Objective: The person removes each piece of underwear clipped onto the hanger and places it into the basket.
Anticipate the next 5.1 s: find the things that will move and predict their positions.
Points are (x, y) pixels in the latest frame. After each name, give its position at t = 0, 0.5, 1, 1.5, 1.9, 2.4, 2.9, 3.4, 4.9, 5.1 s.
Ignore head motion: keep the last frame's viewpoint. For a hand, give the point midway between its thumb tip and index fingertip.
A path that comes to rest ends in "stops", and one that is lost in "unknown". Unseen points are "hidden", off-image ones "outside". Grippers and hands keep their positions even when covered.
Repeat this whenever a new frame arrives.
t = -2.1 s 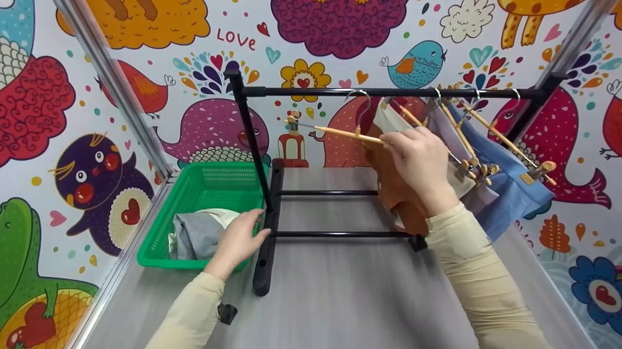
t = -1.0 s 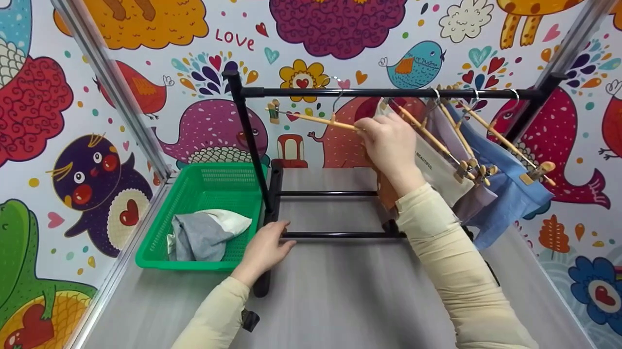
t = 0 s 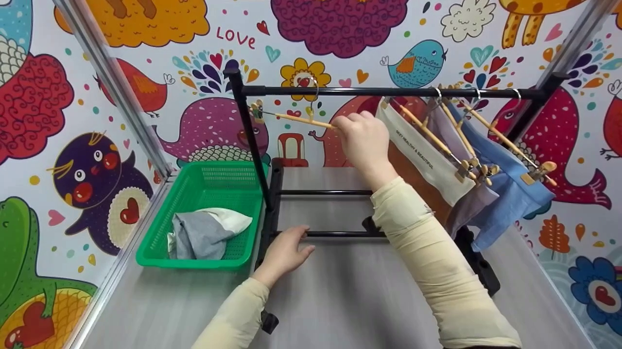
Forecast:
left hand: (311, 242) (318, 241) (323, 237) (328, 231) (332, 224) (333, 215) (334, 212) (339, 213) (335, 197) (327, 196)
right hand: (331, 129) (333, 137) (340, 140) (347, 144) (362, 143) (396, 141) (424, 141) (434, 148) (451, 151) (451, 150)

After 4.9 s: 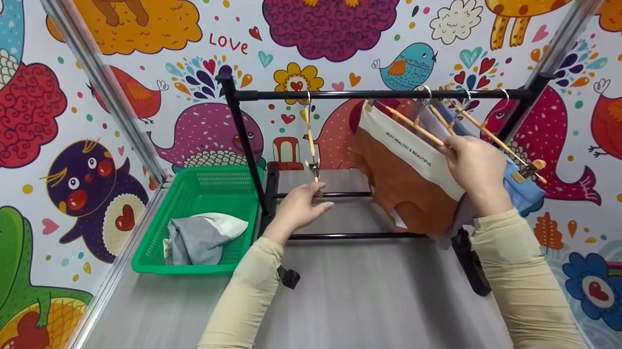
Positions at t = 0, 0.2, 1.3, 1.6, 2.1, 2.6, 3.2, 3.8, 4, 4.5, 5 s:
wooden clip hanger: (416, 128) (415, 125) (388, 168) (379, 180) (368, 192) (352, 206) (351, 207) (349, 213) (347, 217) (343, 224) (341, 224)
brown underwear with cream waistband: (405, 177) (404, 177) (381, 205) (375, 214) (369, 222) (360, 234) (359, 236) (355, 241) (354, 244) (349, 248) (348, 249)
left hand: (329, 200) (322, 198) (284, 198) (281, 195) (291, 192) (299, 195) (295, 199) (293, 211) (292, 216) (291, 226) (290, 226)
right hand: (442, 152) (442, 150) (421, 191) (413, 200) (402, 209) (388, 217) (385, 216) (382, 220) (379, 223) (375, 230) (373, 230)

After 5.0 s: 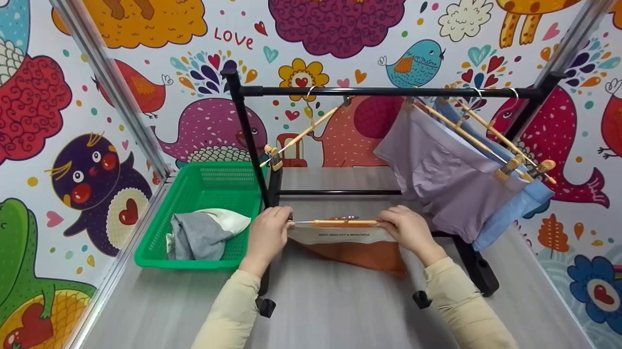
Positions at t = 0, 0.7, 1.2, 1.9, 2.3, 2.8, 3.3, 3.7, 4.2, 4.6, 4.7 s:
wooden clip hanger: (345, 222) (343, 221) (342, 220) (341, 220) (340, 221) (340, 222) (340, 224) (339, 225) (338, 225) (333, 224) (332, 224)
left hand: (293, 223) (291, 222) (290, 220) (302, 216) (311, 221) (313, 226) (310, 227) (310, 228) (308, 228) stops

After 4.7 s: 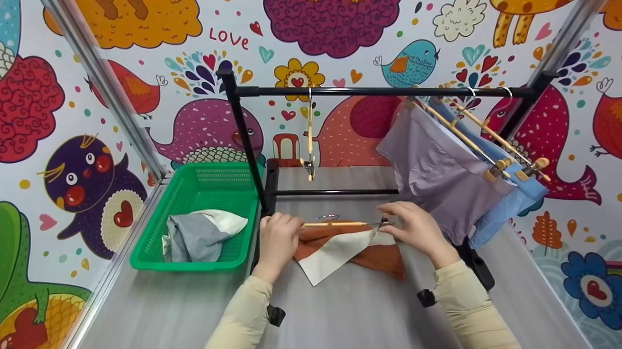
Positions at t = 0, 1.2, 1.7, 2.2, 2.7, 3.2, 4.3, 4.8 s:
right hand: (378, 224) (382, 224) (380, 219) (378, 219) (378, 219) (375, 218) (359, 224) (360, 227)

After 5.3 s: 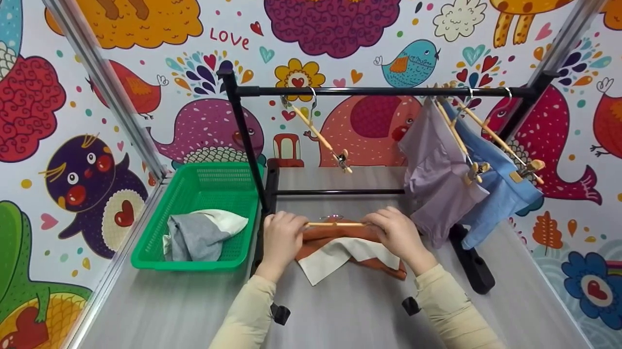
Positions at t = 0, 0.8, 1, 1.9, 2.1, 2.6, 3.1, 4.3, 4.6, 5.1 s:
wooden clip hanger: (335, 224) (348, 224) (354, 223) (373, 220) (374, 220) (373, 223) (372, 224) (371, 225) (372, 224) (376, 223)
left hand: (307, 228) (318, 228) (322, 230) (341, 249) (341, 252) (339, 257) (338, 258) (334, 269) (333, 269) (329, 268)
right hand: (366, 229) (377, 233) (383, 233) (400, 235) (401, 236) (400, 238) (398, 238) (398, 239) (399, 239) (403, 238)

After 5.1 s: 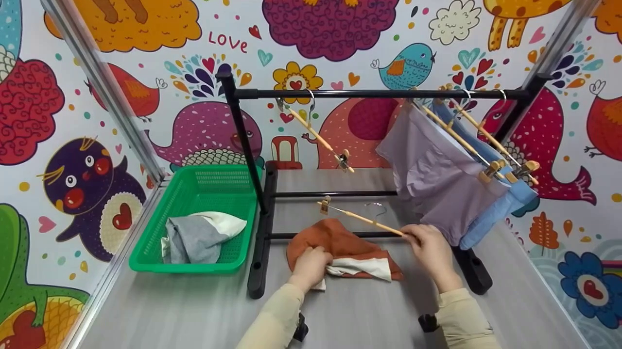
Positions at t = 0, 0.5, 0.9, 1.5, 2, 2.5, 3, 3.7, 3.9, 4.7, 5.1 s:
wooden clip hanger: (374, 224) (380, 218) (386, 209) (389, 197) (392, 192) (395, 187) (396, 182) (398, 175) (400, 171) (398, 158) (396, 152)
brown underwear with cream waistband: (341, 251) (340, 252) (340, 253) (327, 254) (306, 245) (289, 234) (257, 218) (219, 211) (214, 216) (217, 232) (220, 237)
left hand: (328, 270) (321, 267) (317, 252) (310, 231) (294, 217) (271, 204) (233, 188) (189, 183) (186, 189) (194, 211) (206, 220)
right hand: (401, 239) (408, 234) (414, 225) (419, 214) (422, 209) (425, 203) (427, 199) (431, 191) (433, 188) (430, 175) (428, 169)

